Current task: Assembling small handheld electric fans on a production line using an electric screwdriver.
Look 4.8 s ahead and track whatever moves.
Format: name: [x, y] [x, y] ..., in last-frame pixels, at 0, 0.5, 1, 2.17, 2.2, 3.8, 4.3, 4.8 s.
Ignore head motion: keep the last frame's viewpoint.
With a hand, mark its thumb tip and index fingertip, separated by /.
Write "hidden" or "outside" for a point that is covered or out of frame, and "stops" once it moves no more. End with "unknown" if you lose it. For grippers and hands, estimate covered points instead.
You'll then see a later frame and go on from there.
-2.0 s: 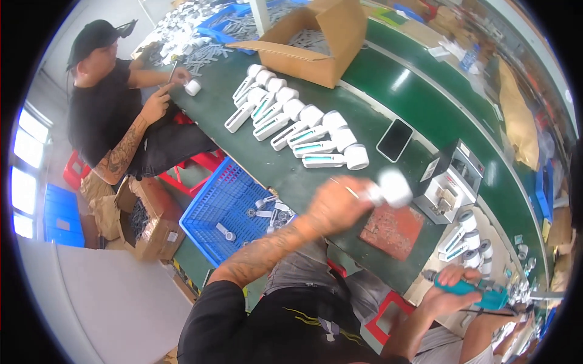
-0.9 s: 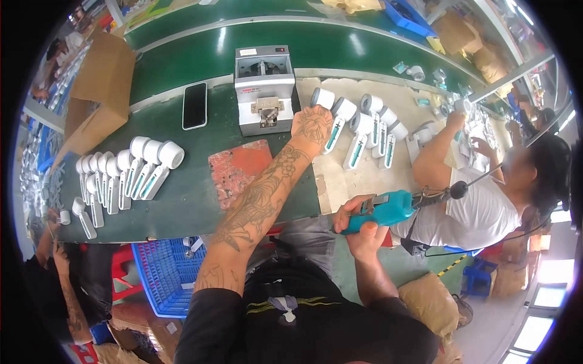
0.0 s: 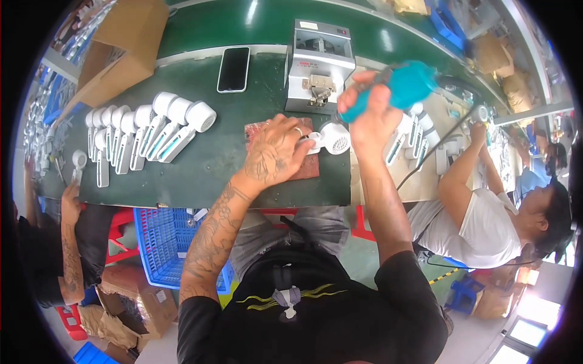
teal electric screwdriver: [392, 91] [358, 59] [355, 88] [365, 75] [371, 81] [400, 181] [401, 199] [411, 185]
white handheld fan: [323, 139] [317, 138] [314, 141] [311, 140] [311, 141] [90, 165] [80, 171] hidden
white handheld fan: [398, 138] [398, 138] [398, 138] [398, 138] [398, 138] [398, 138] [371, 92] [353, 133]
left hand: [310, 143]/[306, 129] [306, 138]/[308, 131] [307, 139]/[306, 130] [305, 137]/[305, 131] [305, 137]/[305, 130] [93, 165]/[85, 165] [375, 114]/[372, 108] [330, 145]/[324, 132]
right hand: [382, 84]/[358, 78] [338, 54]/[327, 60] [335, 83]/[325, 90] [349, 66]/[332, 74] [356, 72]/[336, 80] [386, 191]/[369, 171] [385, 207]/[375, 185] [404, 195]/[392, 169]

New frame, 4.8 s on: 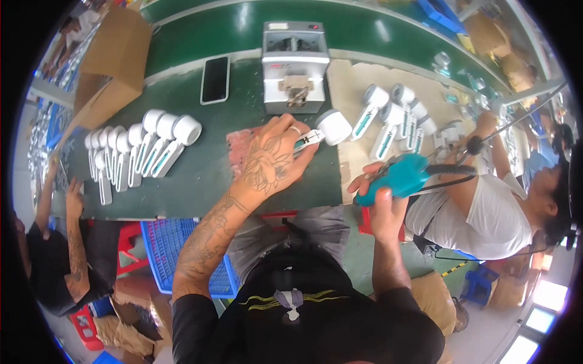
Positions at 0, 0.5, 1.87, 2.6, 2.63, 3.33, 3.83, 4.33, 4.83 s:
teal electric screwdriver: [395, 180] [338, 55] [329, 87] [329, 49] [326, 46] [337, 93] [335, 104] [396, 160] [382, 178]
white handheld fan: [322, 132] [293, 146] [290, 146] [291, 143] [291, 143] [290, 144] [290, 145] [258, 158] [89, 188]
left hand: [309, 146]/[302, 134] [286, 143]/[287, 136] [288, 143]/[285, 136] [287, 142]/[286, 137] [287, 142]/[286, 137] [286, 142]/[284, 138] [288, 143]/[285, 137] [253, 169]/[248, 153] [91, 188]/[86, 186]
right hand: [386, 192]/[375, 164] [321, 47]/[305, 53] [311, 84]/[300, 90] [308, 42]/[298, 54] [306, 43]/[297, 55] [316, 90]/[303, 94] [312, 107]/[306, 113] [411, 166]/[362, 140] [373, 192]/[348, 168]

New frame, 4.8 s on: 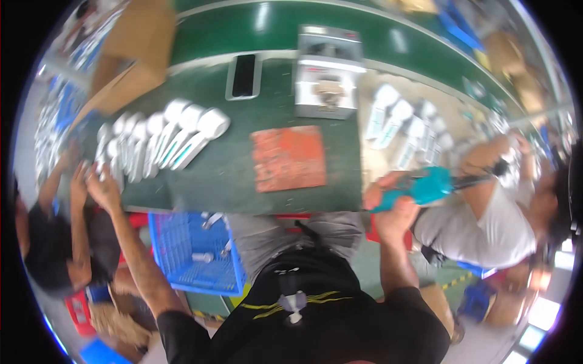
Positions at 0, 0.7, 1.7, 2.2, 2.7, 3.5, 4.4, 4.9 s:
teal electric screwdriver: [414, 190] [431, 217] [373, 63] [372, 90] [371, 95] [371, 59] [379, 109] [427, 156]
white handheld fan: [381, 109] [399, 106] [331, 146] [327, 147] [327, 146] [329, 144] [326, 145] [316, 184]
left hand: [103, 169]/[98, 166] [389, 119]/[382, 115] [322, 143]/[323, 135] [323, 143]/[318, 139] [323, 143]/[317, 138] [323, 141]/[319, 137] [323, 141]/[319, 139] [315, 179]/[317, 167]
right hand: [408, 203]/[382, 178] [424, 231]/[400, 202] [354, 58]/[345, 64] [353, 86]/[343, 91] [348, 93]/[340, 101] [351, 57]/[343, 64] [361, 108]/[350, 113] [434, 161]/[397, 134]

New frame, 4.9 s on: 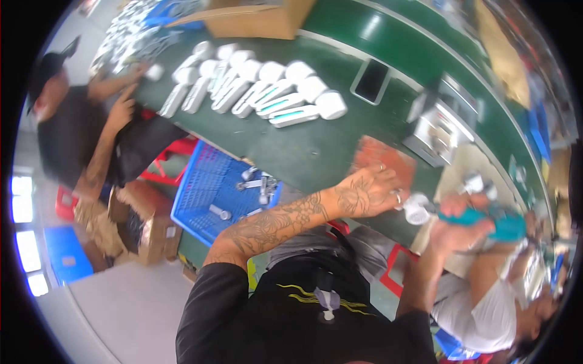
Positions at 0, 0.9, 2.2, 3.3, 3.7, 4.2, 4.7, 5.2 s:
teal electric screwdriver: [485, 222] [464, 258] [482, 132] [464, 152] [488, 143] [474, 146] [465, 167] [461, 163]
white handheld fan: [409, 206] [197, 96] hidden hidden hidden hidden hidden hidden
white handheld fan: [467, 185] [467, 185] [415, 180] [412, 178] [416, 177] [413, 177] [410, 178] [404, 175]
left hand: [389, 200]/[395, 191] [404, 157]/[409, 136] [403, 173]/[405, 167] [405, 170]/[402, 165] [404, 169]/[405, 164] [404, 169]/[397, 165] [404, 171]/[397, 167] [400, 173]/[400, 165]
right hand: [489, 228]/[470, 195] [456, 267]/[444, 236] [475, 120]/[461, 117] [453, 141]/[439, 144] [479, 129]/[463, 124] [465, 133]/[449, 133] [456, 159]/[439, 156] [448, 157]/[433, 154]

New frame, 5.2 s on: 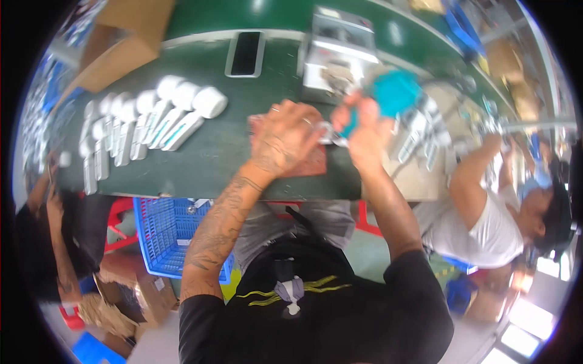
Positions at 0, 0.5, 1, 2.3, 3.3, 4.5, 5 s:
teal electric screwdriver: [384, 98] [423, 190] [415, 190] [436, 122] [399, 84] [393, 57] [406, 98]
white handheld fan: [328, 134] [85, 148] [94, 139] hidden hidden hidden hidden
white handheld fan: [400, 115] [400, 115] [400, 115] [345, 135] stops
left hand: [321, 134]/[319, 126] [94, 155]/[86, 153] [89, 145]/[86, 141] [325, 135]/[326, 126] [332, 133]/[328, 127] stops
right hand: [365, 98]/[349, 101] [434, 200]/[400, 176] [410, 203]/[383, 177] [434, 124]/[401, 101] [379, 75]/[362, 78] [376, 48]/[364, 53] [390, 89]/[371, 91]

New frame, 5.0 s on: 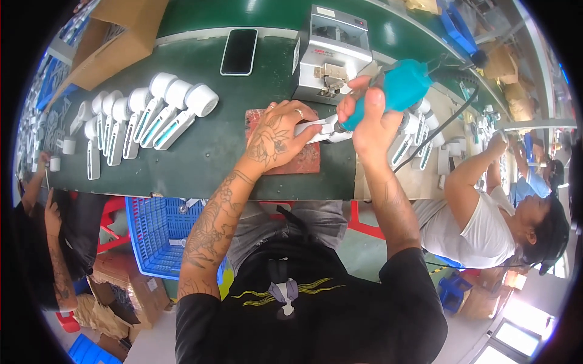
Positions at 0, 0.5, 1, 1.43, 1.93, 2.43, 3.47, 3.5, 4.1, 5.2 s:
teal electric screwdriver: [391, 92] [383, 103] [431, 154] [410, 182] [401, 201] [415, 196] [389, 50] [385, 49] [377, 73] [382, 45]
white handheld fan: [325, 130] [326, 130] [303, 150] [81, 146] [79, 160] stops
white handheld fan: [392, 107] [392, 107] [392, 107] [392, 107] [392, 107] [382, 117] [326, 131] [326, 131] [322, 126] [323, 126]
left hand: [317, 129]/[312, 124] [318, 129]/[312, 125] [302, 159]/[300, 147] [83, 154]/[75, 154] [384, 123]/[376, 103] [373, 127]/[366, 114] [315, 130]/[313, 124] [315, 130]/[313, 124] [312, 122]/[308, 116] [311, 126]/[310, 118]
right hand: [374, 84]/[355, 86] [364, 99]/[350, 101] [446, 161]/[404, 133] [410, 187]/[380, 165] [381, 211]/[372, 187] [399, 204]/[392, 181] [375, 42]/[356, 42] [370, 39]/[353, 40] [358, 64]/[341, 69] [362, 34]/[349, 41]

